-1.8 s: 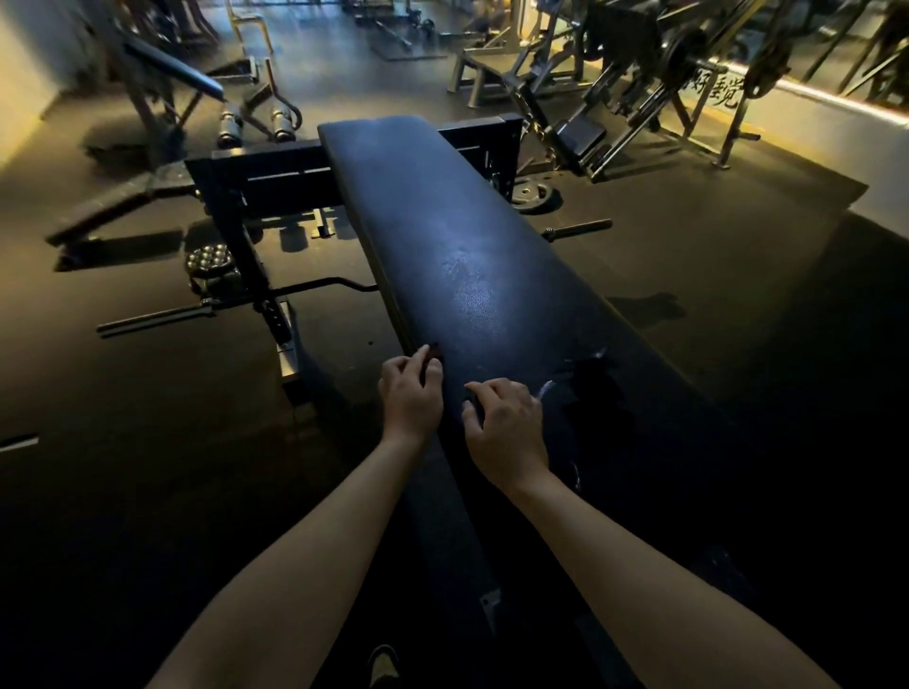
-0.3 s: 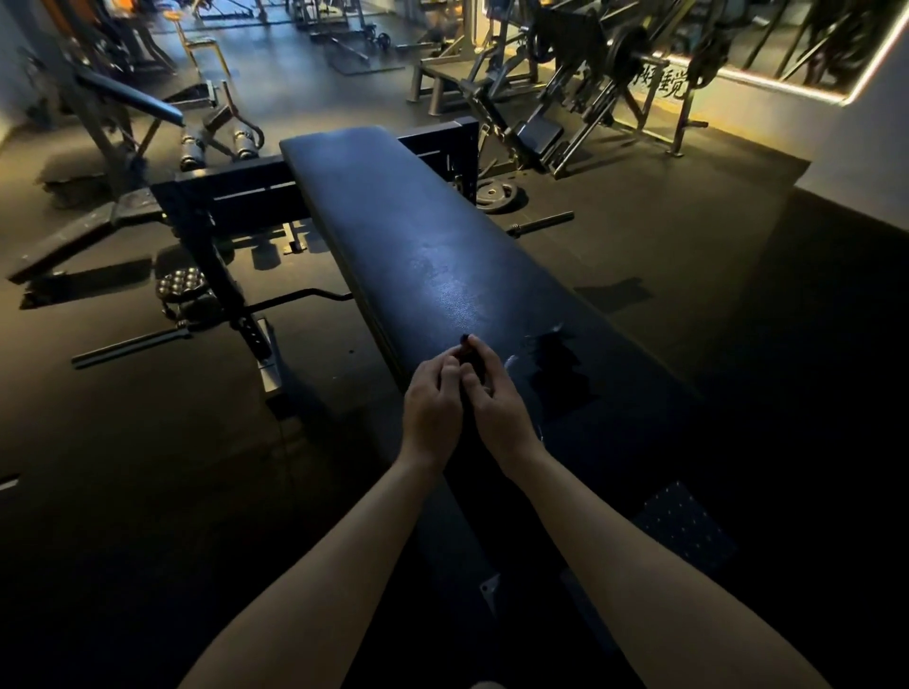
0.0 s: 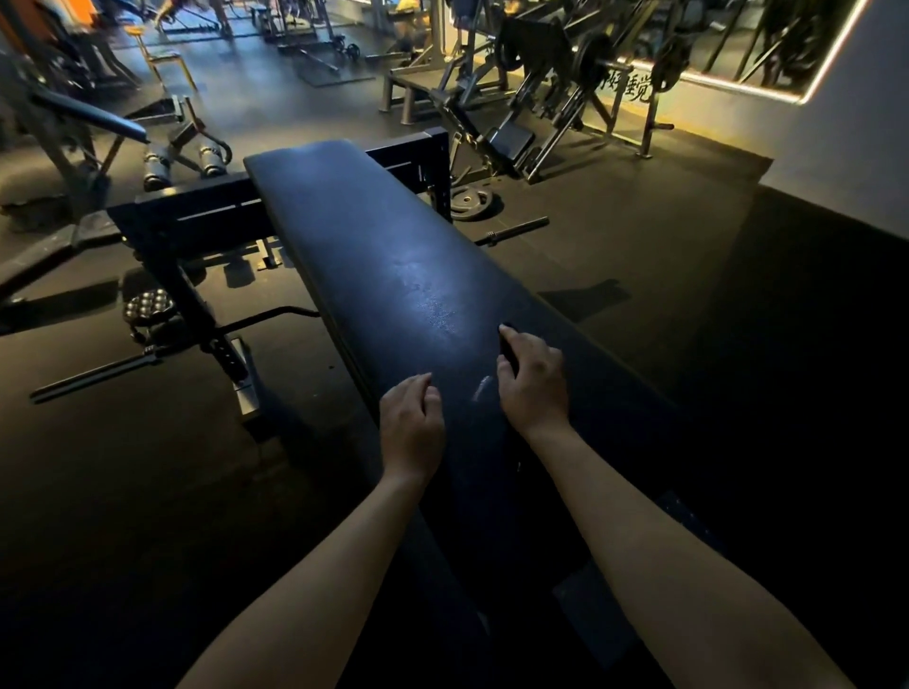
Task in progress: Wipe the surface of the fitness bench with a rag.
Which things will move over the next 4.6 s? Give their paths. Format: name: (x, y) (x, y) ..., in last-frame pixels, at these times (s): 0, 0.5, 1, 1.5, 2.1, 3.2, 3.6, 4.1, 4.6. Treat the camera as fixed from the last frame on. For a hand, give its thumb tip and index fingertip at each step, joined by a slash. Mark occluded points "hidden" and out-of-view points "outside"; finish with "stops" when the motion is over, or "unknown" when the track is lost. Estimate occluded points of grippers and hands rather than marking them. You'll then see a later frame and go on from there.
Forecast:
small dark rag: (508, 351) (431, 398) (418, 391) (414, 386) (487, 374) (521, 367) (543, 344) (545, 335) (539, 325)
left hand: (431, 386)/(429, 373) (406, 394)/(405, 381) (399, 396)/(389, 374) (391, 415)/(386, 387) (435, 386)/(433, 371) (454, 386)/(446, 367) (508, 372)/(501, 351) (511, 354)/(503, 341) (514, 353)/(500, 340)
right hand: (503, 358)/(506, 329) (430, 390)/(419, 383) (412, 386)/(404, 367) (407, 389)/(402, 377) (482, 380)/(478, 368) (510, 374)/(509, 354) (546, 345)/(536, 337) (546, 339)/(535, 327) (541, 335)/(533, 329)

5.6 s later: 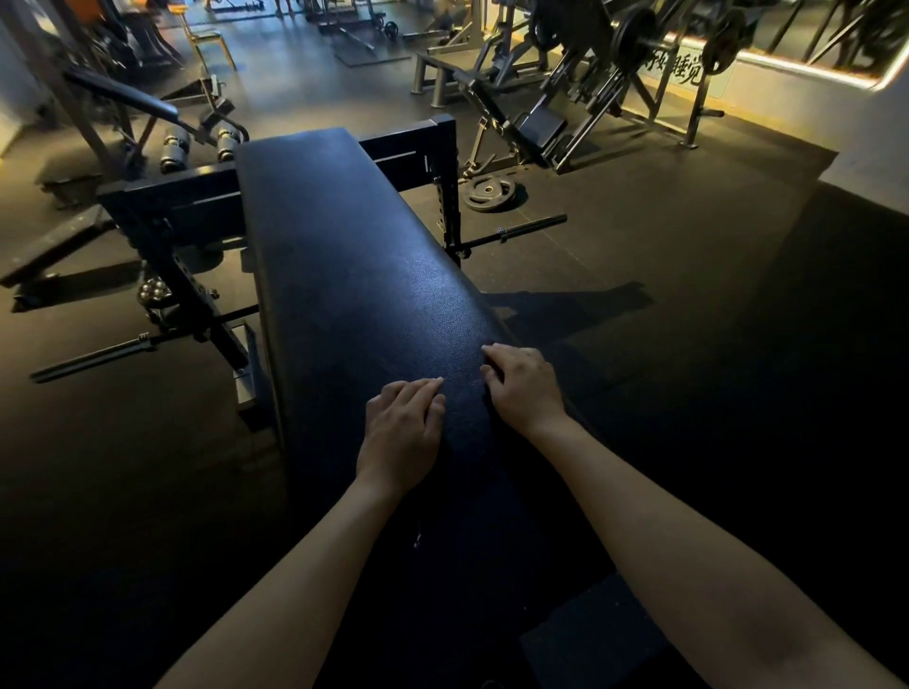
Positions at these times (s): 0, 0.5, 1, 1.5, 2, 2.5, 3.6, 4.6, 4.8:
small dark rag: (493, 369) (477, 374) (503, 352) (506, 335) (490, 368) (408, 412) (372, 411) (272, 458) (277, 449)
left hand: (440, 396)/(439, 376) (440, 400)/(443, 381) (466, 371)/(466, 358) (465, 367)/(463, 352) (457, 378)/(460, 366) (359, 436)/(365, 415) (317, 436)/(330, 413) (279, 474)/(266, 435) (286, 454)/(275, 416)
right hand: (488, 364)/(484, 349) (480, 380)/(471, 370) (503, 356)/(493, 346) (502, 341)/(496, 325) (489, 372)/(484, 358) (406, 420)/(404, 407) (368, 431)/(366, 413) (288, 472)/(291, 452) (307, 496)/(319, 475)

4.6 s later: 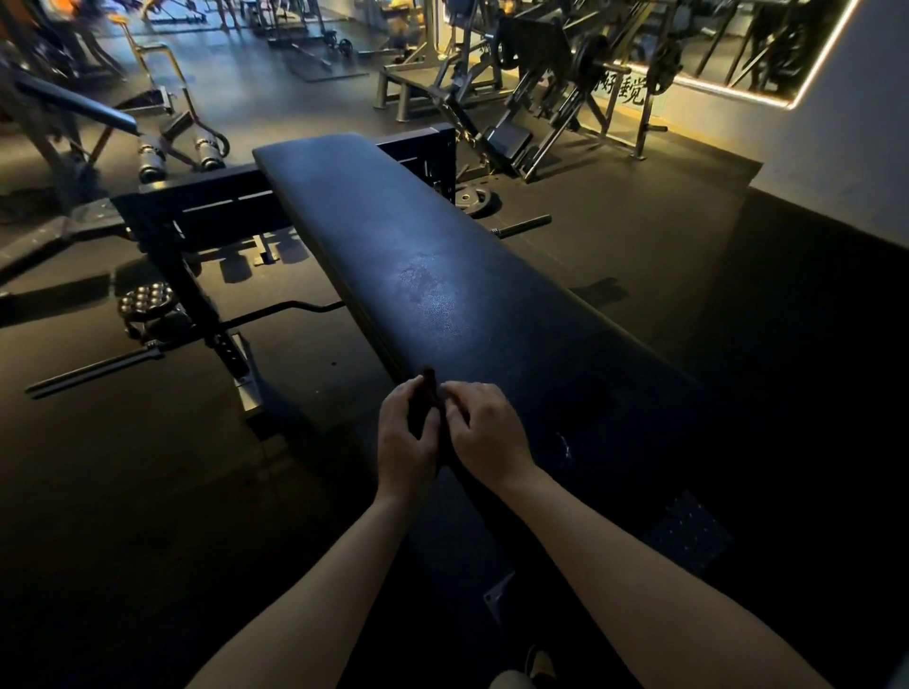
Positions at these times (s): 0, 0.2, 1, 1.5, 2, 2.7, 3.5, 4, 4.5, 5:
small dark rag: (429, 396) (416, 396) (464, 422) (468, 396) (518, 470) (551, 523) (599, 501) (591, 447) (552, 493) (550, 489)
left hand: (434, 410)/(420, 377) (427, 398)/(410, 368) (468, 421)/(470, 401) (471, 400)/(468, 385) (508, 463)/(503, 446) (554, 520)/(547, 495) (591, 499)/(588, 469) (532, 495)/(507, 463) stops
right hand: (452, 403)/(443, 391) (470, 422)/(467, 409) (480, 439)/(475, 436) (503, 441)/(496, 428) (541, 470)/(535, 458) (575, 490)/(562, 474) (595, 489)/(579, 464) (599, 429)/(591, 407) (562, 494)/(543, 468) (554, 491)/(537, 468)

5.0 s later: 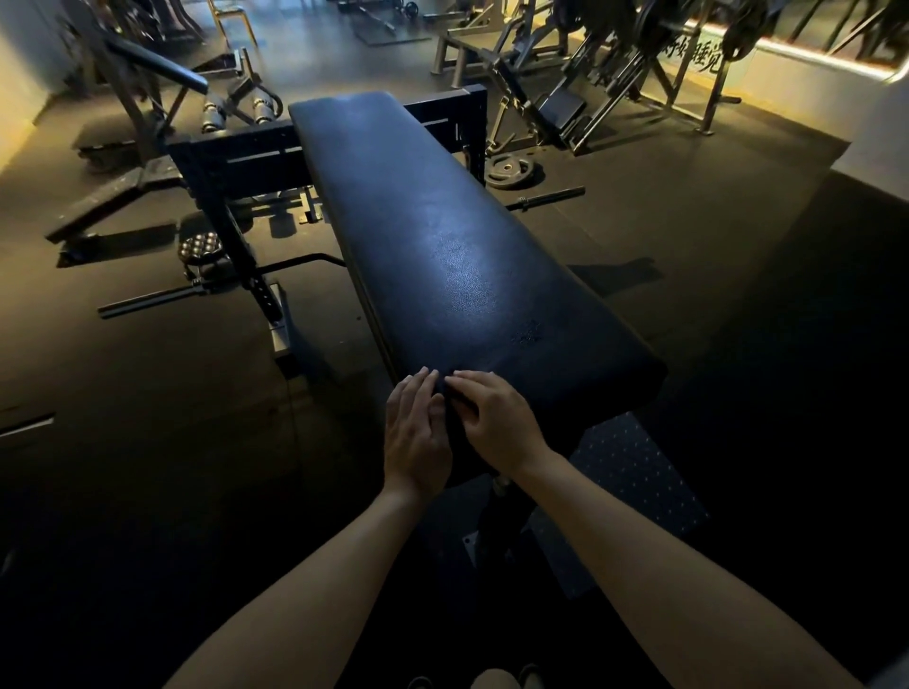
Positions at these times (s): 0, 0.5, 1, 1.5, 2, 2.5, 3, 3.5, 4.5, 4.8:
small dark rag: (456, 396) (440, 391) (443, 388) (518, 359) (489, 372) (474, 397) (475, 390) (524, 370) (568, 346) (594, 347)
left hand: (433, 397)/(430, 374) (426, 398)/(418, 369) (427, 396)/(420, 369) (459, 393)/(452, 369) (454, 392)/(450, 370) (454, 393)/(450, 372) (462, 393)/(454, 373) (500, 356)/(495, 339) (551, 359)/(536, 347) (555, 365)/(543, 354)
right hand: (457, 396)/(450, 379) (442, 388)/(429, 369) (443, 391)/(430, 369) (523, 354)/(518, 346) (484, 376)/(483, 353) (475, 385)/(470, 385) (472, 396)/(466, 381) (521, 371)/(511, 362) (564, 355)/(558, 333) (598, 354)/(592, 340)

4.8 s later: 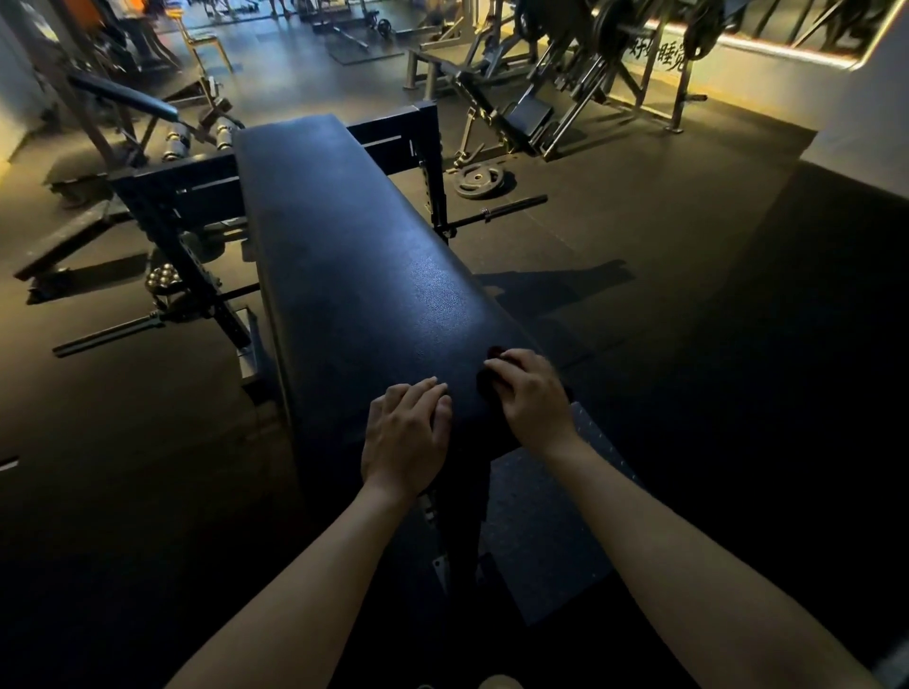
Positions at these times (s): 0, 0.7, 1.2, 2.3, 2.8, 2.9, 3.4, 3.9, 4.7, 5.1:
small dark rag: (494, 375) (480, 374) (475, 326) (478, 355) (446, 368) (459, 355) (368, 418) (334, 399) (456, 358) (480, 370)
left hand: (443, 399)/(441, 386) (451, 385)/(447, 369) (472, 353)/(458, 345) (463, 382)/(449, 378) (382, 419)/(373, 409) (362, 425)/(355, 414) (328, 444)/(325, 427) (315, 426)/(317, 414) (392, 416)/(387, 401) (458, 378)/(448, 365)
right hand: (497, 382)/(493, 367) (473, 386)/(474, 372) (474, 316)/(465, 315) (480, 345)/(472, 343) (444, 356)/(439, 349) (452, 354)/(459, 342) (367, 420)/(352, 406) (335, 408)/(320, 391) (463, 357)/(454, 342) (484, 385)/(472, 367)

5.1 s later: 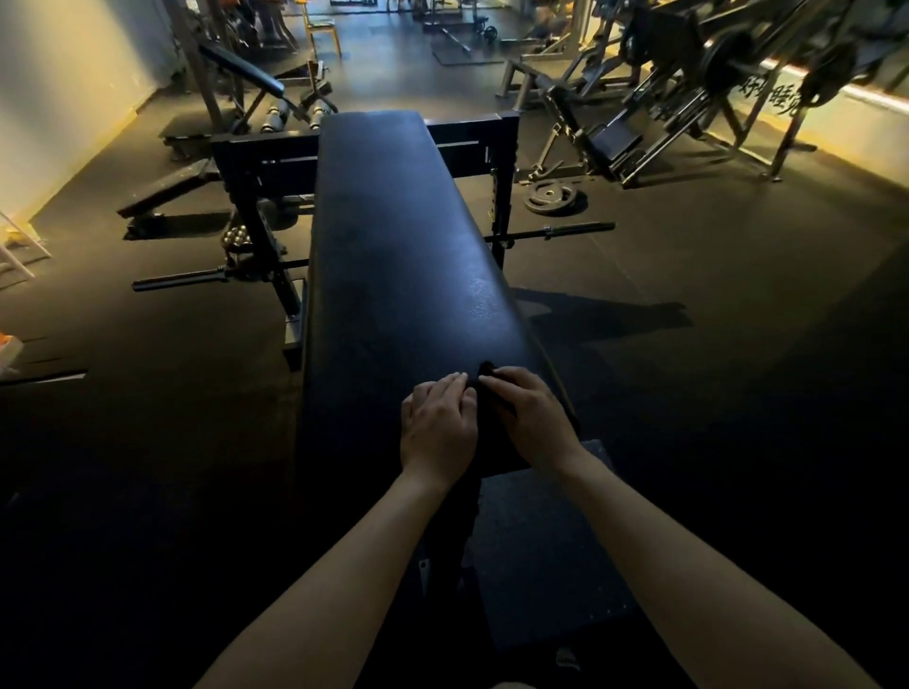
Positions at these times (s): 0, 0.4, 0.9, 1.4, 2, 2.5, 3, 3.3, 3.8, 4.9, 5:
small dark rag: (491, 385) (534, 343) (543, 352) (547, 376) (550, 357) (517, 325) (525, 337) (529, 331) (528, 333) (539, 327) (529, 333)
left hand: (467, 389)/(461, 374) (525, 357)/(515, 347) (534, 355)/(519, 347) (524, 358)/(512, 344) (512, 337)/(499, 328) (513, 336)/(499, 329) (511, 338)/(501, 329) (511, 339)/(500, 330) (521, 337)/(510, 328) stops
right hand: (492, 401)/(485, 380) (543, 343)/(538, 324) (541, 354)/(541, 326) (546, 375)/(537, 356) (546, 363)/(538, 337) (522, 320)/(514, 303) (528, 327)/(522, 311) (530, 330)/(519, 318) (534, 336)/(525, 321) (544, 332)/(539, 315) (533, 331)/(522, 317)

